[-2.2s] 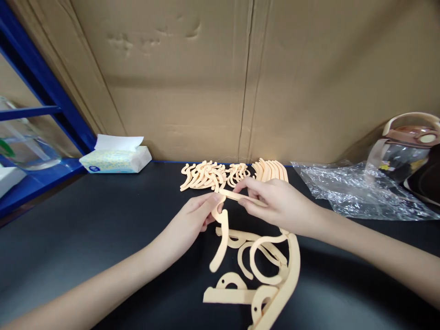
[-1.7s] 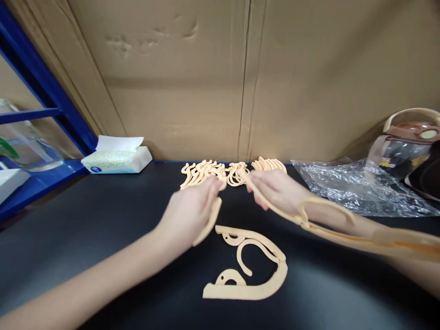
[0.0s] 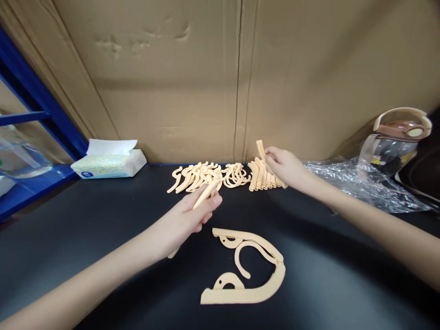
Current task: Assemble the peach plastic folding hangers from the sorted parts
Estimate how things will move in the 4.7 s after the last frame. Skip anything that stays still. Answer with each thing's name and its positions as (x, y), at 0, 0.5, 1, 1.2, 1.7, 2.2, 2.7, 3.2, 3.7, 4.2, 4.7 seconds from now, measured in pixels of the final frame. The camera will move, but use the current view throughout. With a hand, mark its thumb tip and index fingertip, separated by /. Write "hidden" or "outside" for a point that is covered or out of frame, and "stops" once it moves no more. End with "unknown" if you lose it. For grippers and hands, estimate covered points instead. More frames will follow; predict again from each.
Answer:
peach folding hanger: (204, 195) (224, 203) (222, 201) (234, 167) (260, 148) (297, 181) (275, 170) (238, 157) (275, 187) hidden hidden
curved peach hanger arm: (267, 163) (274, 169) hidden hidden hidden hidden hidden hidden hidden hidden hidden
peach hanger hook: hidden hidden hidden hidden hidden (243, 151) (237, 169) hidden hidden hidden hidden
peach hanger end piece: hidden hidden hidden hidden hidden hidden hidden (220, 181) (241, 178) (188, 175) hidden
curved peach hanger arm: hidden hidden hidden hidden hidden hidden hidden hidden (279, 191) (278, 146) (278, 170)
left hand: (223, 198)/(219, 205) (241, 205)/(239, 204) (234, 165)/(227, 188) (231, 148)/(227, 165) (236, 151)/(231, 169) (244, 152)/(237, 170) (241, 150)/(241, 165) (230, 162)/(235, 170) (247, 167)/(244, 188) (201, 160)/(197, 161) (246, 246)/(244, 223)
right hand: (266, 159)/(263, 163) (267, 164)/(267, 161) (238, 180)/(244, 194) (243, 175)/(240, 185) (262, 145)/(262, 155) (265, 150)/(263, 163) (273, 137)/(270, 140) (261, 157)/(263, 155) (254, 163)/(254, 178) (274, 147)/(275, 149) (275, 168)/(272, 168)

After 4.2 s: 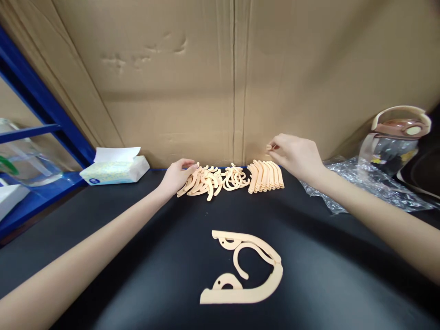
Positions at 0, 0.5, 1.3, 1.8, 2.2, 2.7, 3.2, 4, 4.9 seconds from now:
peach folding hanger: (249, 268) (249, 268) (256, 255) (251, 251) (242, 257) (268, 237) (281, 243) (253, 210) (201, 218)
curved peach hanger arm: (274, 149) (276, 172) (278, 174) hidden hidden hidden hidden hidden hidden
peach hanger end piece: hidden hidden hidden hidden hidden (223, 238) (222, 236) (202, 175) hidden
left hand: (201, 165)/(197, 166) (242, 247)/(242, 226) (244, 225)/(238, 220) (236, 197)/(232, 209) (236, 193)/(229, 208) (233, 200)/(227, 219) (230, 196)/(225, 216) (206, 156)/(212, 172) (217, 232)/(229, 207)
right hand: (270, 150)/(271, 152) (272, 170)/(270, 171) (272, 176)/(267, 168) (242, 205)/(239, 206) (234, 210)/(231, 205) (244, 194)/(246, 199) (242, 202)/(241, 205) (262, 153)/(259, 156) (248, 198)/(239, 199)

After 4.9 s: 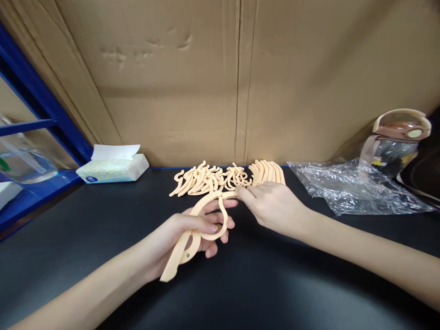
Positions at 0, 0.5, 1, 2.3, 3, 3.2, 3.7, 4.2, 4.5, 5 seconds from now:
peach folding hanger: (205, 218) (210, 219) (215, 221) (275, 170) (306, 182) (262, 158) (245, 169) hidden hidden hidden
curved peach hanger arm: (235, 194) (273, 154) (281, 171) hidden hidden hidden hidden hidden hidden hidden
peach hanger hook: hidden hidden hidden (238, 161) (234, 169) hidden hidden hidden hidden hidden
peach hanger end piece: hidden hidden hidden hidden hidden (238, 183) (238, 190) (226, 182) (202, 176) hidden
curved peach hanger arm: hidden hidden hidden hidden hidden hidden (255, 165) (287, 155) (289, 151) (284, 178)
left hand: (223, 233)/(233, 207) (228, 222)/(218, 230) (230, 221)/(226, 229) (241, 161)/(233, 176) (244, 157)/(235, 169) (242, 154)/(249, 178) (245, 167)/(246, 178) (234, 157)/(228, 171) (211, 163)/(204, 162) (243, 234)/(241, 222)
right hand: (252, 199)/(242, 199) (274, 154)/(269, 160) (278, 163)/(276, 160) (265, 163)/(258, 164) (284, 134)/(279, 139) (283, 138)/(291, 131) (257, 168)/(256, 168) (277, 137)/(271, 148) (284, 150)/(285, 154) (287, 178)/(279, 175)

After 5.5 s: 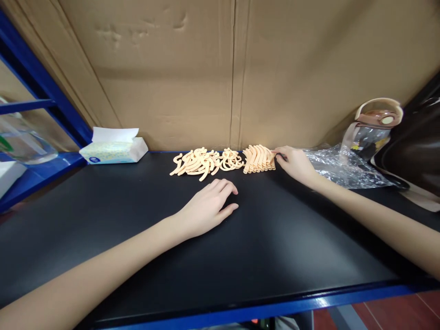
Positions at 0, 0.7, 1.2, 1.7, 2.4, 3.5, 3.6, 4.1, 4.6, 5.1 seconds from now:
left hand: (238, 205)/(238, 198) (237, 204)/(238, 198) (237, 204)/(239, 198) (236, 204)/(239, 197) (234, 208)/(236, 189) (234, 210)/(235, 191) unknown
right hand: (279, 156)/(271, 154) (278, 157)/(270, 156) (272, 157)/(269, 156) (273, 154)/(267, 156) (245, 208)/(237, 186) stops

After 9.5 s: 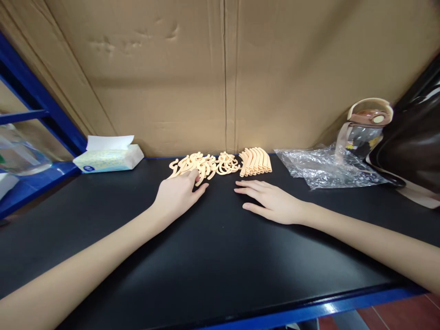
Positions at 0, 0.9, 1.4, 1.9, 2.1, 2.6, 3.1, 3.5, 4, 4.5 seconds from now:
pair of curved peach hanger arms: hidden (266, 160) (266, 160) (266, 160) (266, 160) (266, 160) (266, 158) (266, 156) (259, 142) (230, 193)
left hand: (206, 184)/(197, 186) (229, 218)/(233, 197) (228, 219)/(233, 197) (229, 218)/(234, 196) (228, 219)/(233, 197) (228, 219)/(233, 196) (228, 219)/(233, 197) (228, 219)/(233, 197) (228, 215)/(231, 194) (223, 203)/(225, 191)
right hand: (244, 208)/(235, 193) (262, 151)/(269, 146) (259, 152)/(267, 147) (258, 153)/(264, 148) (259, 153)/(264, 149) (262, 153)/(264, 149) (263, 153)/(266, 149) (263, 154)/(266, 150) (258, 141)/(258, 133) (237, 195)/(233, 192)

